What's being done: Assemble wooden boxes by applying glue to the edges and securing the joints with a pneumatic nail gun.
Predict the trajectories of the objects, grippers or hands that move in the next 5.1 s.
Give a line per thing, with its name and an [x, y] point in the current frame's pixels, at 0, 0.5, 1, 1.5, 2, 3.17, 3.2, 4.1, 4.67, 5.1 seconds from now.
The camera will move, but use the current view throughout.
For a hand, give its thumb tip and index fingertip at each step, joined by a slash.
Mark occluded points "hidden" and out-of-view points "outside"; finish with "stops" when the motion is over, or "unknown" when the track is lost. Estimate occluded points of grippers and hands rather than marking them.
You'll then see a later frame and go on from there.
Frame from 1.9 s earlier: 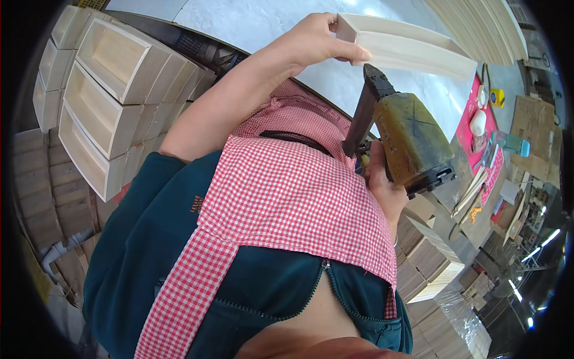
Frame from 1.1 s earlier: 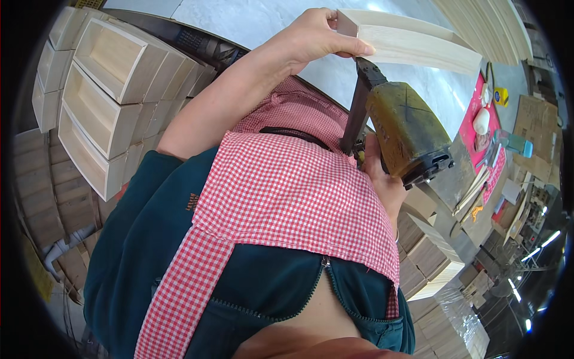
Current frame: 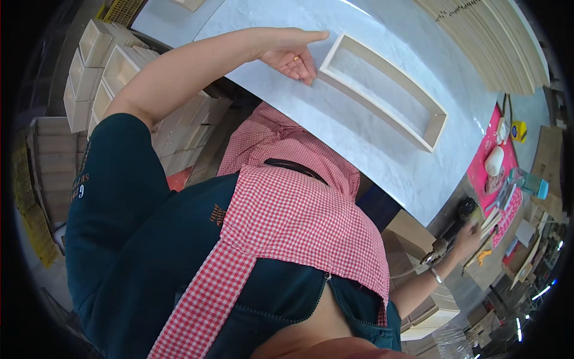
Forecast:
rectangular wooden box frame: [384, 90] [384, 90] [377, 102] [372, 83] stops
white glue bottle with red nozzle: [494, 160] [496, 156] [523, 198] [413, 124] [354, 95] [400, 79] [404, 81] [465, 150] [451, 181] [358, 117]
left hand: [330, 42]/[310, 74] [330, 69]/[320, 72] [379, 71]/[379, 67] [360, 131]/[374, 112] [351, 137]/[360, 115] [348, 136]/[356, 115] [348, 136]/[355, 115] [344, 134]/[350, 116] [346, 133]/[350, 116] [345, 140]/[351, 125]
right hand: [470, 217]/[476, 219] [489, 155]/[496, 170] [527, 203]/[523, 203] [437, 137]/[448, 129] [362, 104]/[389, 84] [405, 82]/[428, 77] [410, 85]/[432, 82] [467, 148]/[482, 155] [458, 181]/[473, 186] [370, 120]/[394, 112]

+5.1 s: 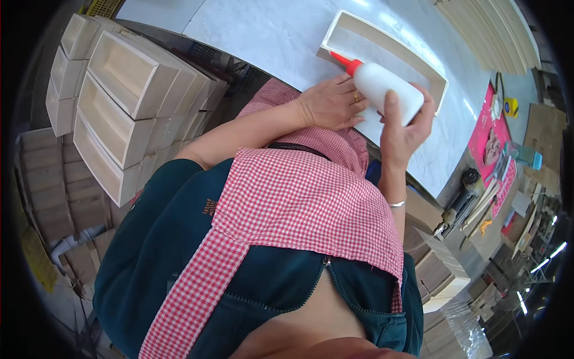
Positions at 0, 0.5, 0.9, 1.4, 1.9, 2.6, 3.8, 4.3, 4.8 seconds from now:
white glue bottle with red nozzle: [385, 90] [398, 97] [434, 130] [455, 158] [479, 145] [492, 135] stops
flat wooden panel: hidden hidden hidden hidden hidden hidden [418, 92] [376, 62] [371, 64]
left hand: [358, 116]/[363, 100] [361, 115]/[366, 99] [358, 114]/[362, 100] [357, 116]/[360, 99] [348, 116]/[354, 102] [356, 70]/[390, 57] [311, 52]/[313, 25] [318, 54]/[313, 42] [318, 54]/[313, 45]
right hand: [393, 93]/[412, 86] [401, 97]/[423, 93] [436, 130]/[452, 131] [458, 159]/[469, 163] [479, 147]/[483, 156] [494, 219]/[487, 231] [435, 148]/[465, 113] [408, 109]/[419, 63] [403, 108]/[411, 66]

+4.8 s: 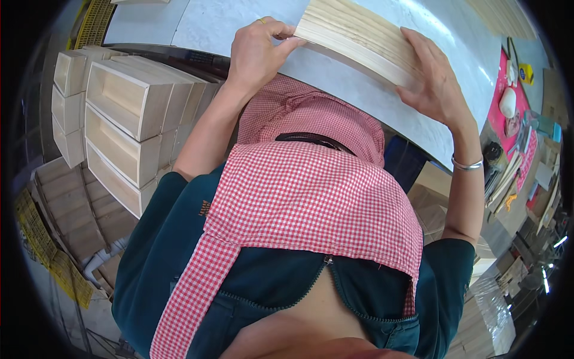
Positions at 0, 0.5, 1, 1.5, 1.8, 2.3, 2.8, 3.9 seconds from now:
rectangular wooden box frame: [350, 65] [350, 65] [350, 65] [350, 65] [350, 65] [350, 65] [350, 65] [386, 71]
pneumatic nail gun: [492, 163] [492, 163] [492, 163] [492, 163] [491, 160] [501, 168] [489, 149] [483, 143]
flat wooden panel: [359, 40] [372, 46] [377, 47] [385, 47] [401, 51] [390, 54] stops
left hand: [298, 41]/[291, 33] [295, 40]/[289, 32] [287, 38]/[281, 30] [298, 41]/[291, 33] [359, 56]/[360, 28] [412, 87]/[412, 61] [419, 92]/[419, 66] [350, 69]/[350, 44]
right hand: [405, 83]/[403, 34] [429, 76]/[439, 52] [428, 113]/[431, 111] [437, 107]/[439, 103] [482, 163]/[491, 172] [490, 169]/[490, 178] [474, 156]/[475, 167] [467, 148]/[466, 160]

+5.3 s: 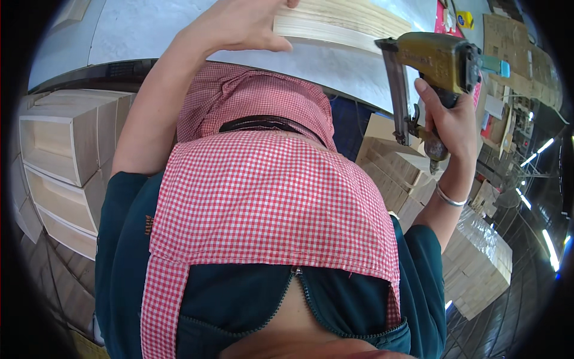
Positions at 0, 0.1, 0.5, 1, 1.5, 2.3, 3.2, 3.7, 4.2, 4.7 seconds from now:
rectangular wooden box frame: [336, 45] [331, 41] [356, 33] [364, 42] stops
pneumatic nail gun: [433, 70] [433, 68] [437, 65] [462, 146] [488, 139] [460, 105] [458, 106] [460, 107] [457, 108] [481, 126]
flat wooden panel: [341, 22] [337, 19] [368, 10] [367, 21] stops
strip of metal nails: hidden hidden hidden hidden hidden [464, 86] [433, 86] [433, 83] hidden hidden
left hand: [278, 43]/[282, 13] [273, 44]/[278, 13] [320, 40]/outside [416, 163]/[419, 153] [391, 145]/[386, 128] [403, 125]/[393, 123] [395, 129]/[386, 121] [397, 130]/[388, 120] [378, 150]/[389, 126] [406, 121]/[420, 111]
right hand: [417, 83]/[422, 89] [414, 85]/[419, 89] [408, 88]/[413, 83] [444, 144]/[439, 141] [477, 134]/[463, 134] [466, 89]/[461, 95] [432, 92]/[434, 89] [425, 86]/[429, 85] [445, 109]/[448, 115] [449, 130]/[448, 131]

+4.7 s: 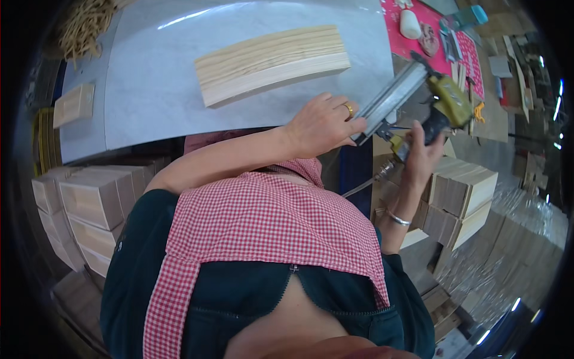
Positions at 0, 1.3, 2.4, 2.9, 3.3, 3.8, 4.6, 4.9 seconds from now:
rectangular wooden box frame: [276, 83] [276, 83] [272, 85] [225, 83] [232, 81] [250, 75] [261, 72] [265, 77]
pneumatic nail gun: [432, 101] [397, 74] [351, 72] [296, 82] [287, 87] [284, 96] [348, 99] [335, 103]
flat wooden panel: [273, 62] [273, 62] [261, 64] [261, 56] [264, 50] [245, 60] [279, 53] [284, 57]
left hand: [350, 137]/[355, 120] [258, 84]/[259, 50] [225, 101]/[223, 73] [227, 106]/[223, 74] [233, 104]/[227, 70] [224, 117]/[199, 78] [195, 16]/[192, 14] [199, 15]/[197, 15]
right hand: [415, 123]/[419, 124] [388, 92]/[399, 99] [343, 101]/[357, 94] [288, 122]/[302, 96] [275, 127]/[291, 101] [274, 130]/[286, 106] [343, 133]/[350, 115] [326, 136]/[338, 115]

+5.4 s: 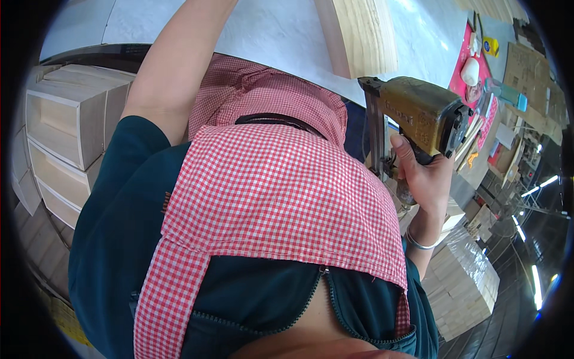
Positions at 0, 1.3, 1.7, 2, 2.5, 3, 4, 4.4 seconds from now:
rectangular wooden box frame: [335, 38] [343, 170] [363, 36] hidden hidden hidden hidden [309, 2]
pneumatic nail gun: [416, 117] [407, 229] [464, 142] [457, 92] [454, 87] [448, 81] [447, 76] [424, 62]
flat wooden panel: [363, 31] [366, 168] [366, 8] [335, 5] [335, 5] [361, 7] [364, 8] [371, 0]
left hand: outside [362, 123]/[378, 92] [383, 91]/[399, 53] [381, 38]/outside [380, 48]/outside [330, 30]/[321, 0] [338, 34]/outside [314, 33]/outside
right hand: [393, 139]/[406, 126] [389, 236]/[397, 231] [433, 166]/[436, 167] [443, 101]/[442, 111] [439, 95]/[440, 105] [433, 93]/[436, 98] [426, 86]/[431, 91] [398, 79]/[408, 77]

